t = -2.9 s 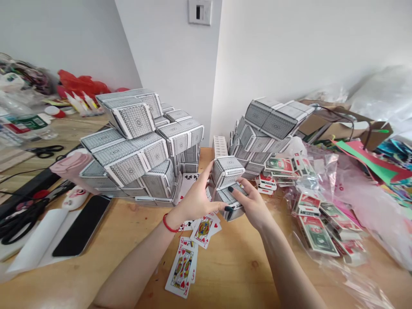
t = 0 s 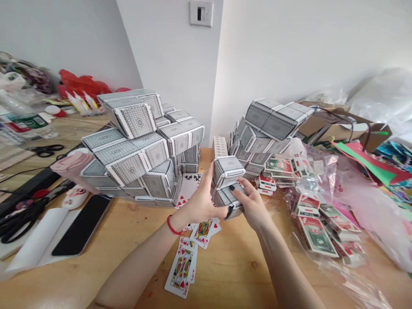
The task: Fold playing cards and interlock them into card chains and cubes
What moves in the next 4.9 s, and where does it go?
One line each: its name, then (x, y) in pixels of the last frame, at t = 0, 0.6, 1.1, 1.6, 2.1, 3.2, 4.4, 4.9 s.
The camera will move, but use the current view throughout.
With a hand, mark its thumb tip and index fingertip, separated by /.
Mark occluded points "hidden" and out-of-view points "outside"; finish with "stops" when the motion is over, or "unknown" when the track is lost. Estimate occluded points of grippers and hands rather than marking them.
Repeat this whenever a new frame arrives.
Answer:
L-shaped block of interlocked card cubes: (229, 186) (228, 188) (231, 189) (233, 192) (232, 193) (235, 192) (230, 197) (231, 199)
left hand: (227, 210)/(214, 161) (226, 211)/(219, 161) (230, 202)/(223, 175) (234, 221)/(239, 196) (233, 220)/(238, 199) (232, 212)/(238, 185) (231, 205)/(231, 184) (232, 207)/(233, 186)
right hand: (232, 188)/(233, 180) (229, 189)/(228, 181) (238, 188)/(233, 181) (239, 189)/(235, 188) (237, 189)/(233, 188) (242, 184)/(236, 184) (237, 189)/(228, 183) (250, 185)/(233, 183)

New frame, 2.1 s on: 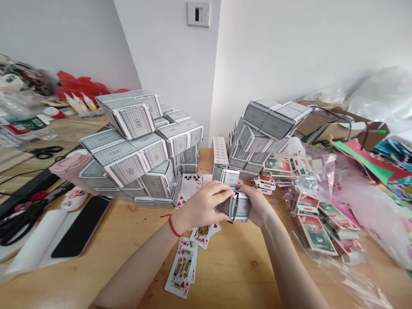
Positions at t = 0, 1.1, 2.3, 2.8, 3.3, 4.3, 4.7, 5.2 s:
left hand: (233, 220)/(237, 199) (231, 212)/(236, 185) (230, 204)/(230, 184) (231, 206)/(232, 186) (234, 207)/(233, 186) (223, 187)/(217, 171) (223, 187)/(219, 170) (222, 184)/(221, 174)
right hand: (236, 189)/(232, 188) (241, 183)/(235, 184) (236, 188)/(227, 183) (249, 184)/(232, 183) (248, 183)/(233, 184) (237, 181)/(236, 177) (231, 189)/(229, 182) (234, 188)/(232, 182)

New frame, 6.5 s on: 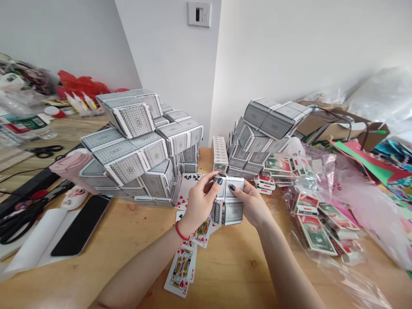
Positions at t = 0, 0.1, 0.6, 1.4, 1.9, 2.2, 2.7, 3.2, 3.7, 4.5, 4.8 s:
L-shaped block of interlocked card cubes: (229, 200) (228, 200) (227, 198) (228, 193) (228, 194) (228, 197) (224, 196) (226, 187) stops
left hand: (220, 184)/(220, 173) (220, 183)/(220, 173) (219, 183)/(218, 172) (230, 199)/(226, 176) (230, 199)/(226, 176) (230, 198)/(228, 177) (217, 180)/(213, 170) (225, 193)/(218, 167) (224, 190)/(224, 171) (215, 187)/(220, 172) (215, 187)/(220, 173)
right hand: (233, 187)/(230, 181) (232, 187)/(230, 182) (233, 186)/(229, 178) (243, 182)/(238, 171) (241, 183)/(235, 176) (239, 181)/(234, 177) (241, 179)/(239, 174) (230, 187)/(226, 180) (233, 186)/(231, 177) (230, 189)/(230, 179) (229, 188)/(230, 180)

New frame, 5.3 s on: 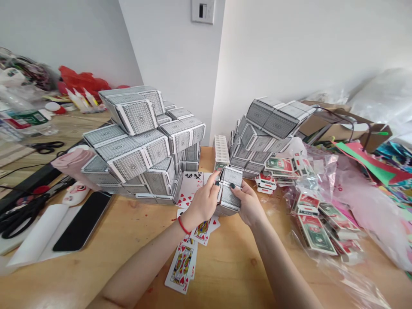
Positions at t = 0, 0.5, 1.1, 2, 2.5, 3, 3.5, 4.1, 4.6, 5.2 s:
L-shaped block of interlocked card cubes: (229, 189) (229, 190) (230, 190) (234, 185) (235, 183) (233, 184) (238, 184) (237, 184) (237, 185) (229, 187)
left hand: (216, 185)/(221, 172) (216, 185)/(220, 170) (219, 187)/(221, 172) (224, 191)/(226, 171) (233, 201)/(231, 172) (229, 200)/(232, 173) (233, 200)/(235, 175) (230, 201)/(232, 173) (238, 208)/(238, 179) (229, 191)/(226, 171)
right hand: (231, 186)/(232, 180) (230, 185)/(231, 179) (230, 187)/(232, 181) (237, 182)/(237, 177) (242, 181)/(241, 175) (240, 183)/(239, 177) (244, 182)/(245, 175) (242, 181)/(242, 177) (246, 179)/(244, 175) (243, 182)/(234, 174)

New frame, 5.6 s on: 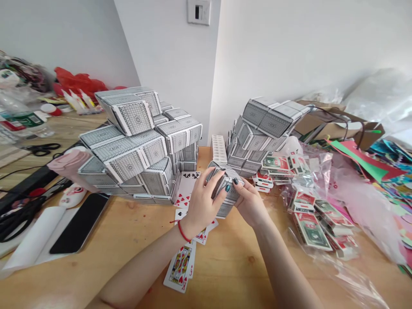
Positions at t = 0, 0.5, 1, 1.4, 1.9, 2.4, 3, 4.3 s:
L-shaped block of interlocked card cubes: (225, 187) (225, 185) (225, 175) (222, 192) (221, 196) (224, 201) (225, 203) (225, 177)
left hand: (224, 189)/(225, 171) (224, 191)/(227, 171) (229, 197)/(224, 171) (220, 201)/(213, 159) (217, 200)/(217, 184) (217, 190)/(219, 168) (218, 188)/(218, 172) (225, 191)/(227, 185)
right hand: (235, 181)/(229, 174) (235, 182)/(229, 174) (231, 185)/(236, 169) (236, 206)/(231, 175) (224, 204)/(223, 179) (233, 191)/(227, 177) (238, 179)/(231, 175) (233, 181)/(243, 165)

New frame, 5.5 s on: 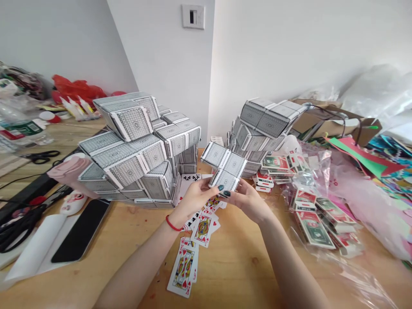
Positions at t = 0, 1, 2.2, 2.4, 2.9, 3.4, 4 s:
L-shaped block of interlocked card cubes: (225, 167) (233, 169) (231, 179) (228, 181) (224, 194) (224, 208) (225, 191)
left hand: (223, 188)/(224, 182) (214, 188)/(214, 169) (205, 180)/(207, 162) (208, 178)/(207, 164) (206, 176)/(213, 169) (205, 178)/(208, 177) (214, 179)/(219, 175)
right hand: (229, 193)/(227, 180) (224, 186)/(223, 179) (232, 184)/(234, 171) (225, 187)/(227, 174) (240, 178)/(253, 167) (224, 202)/(222, 201) (228, 191)/(223, 193)

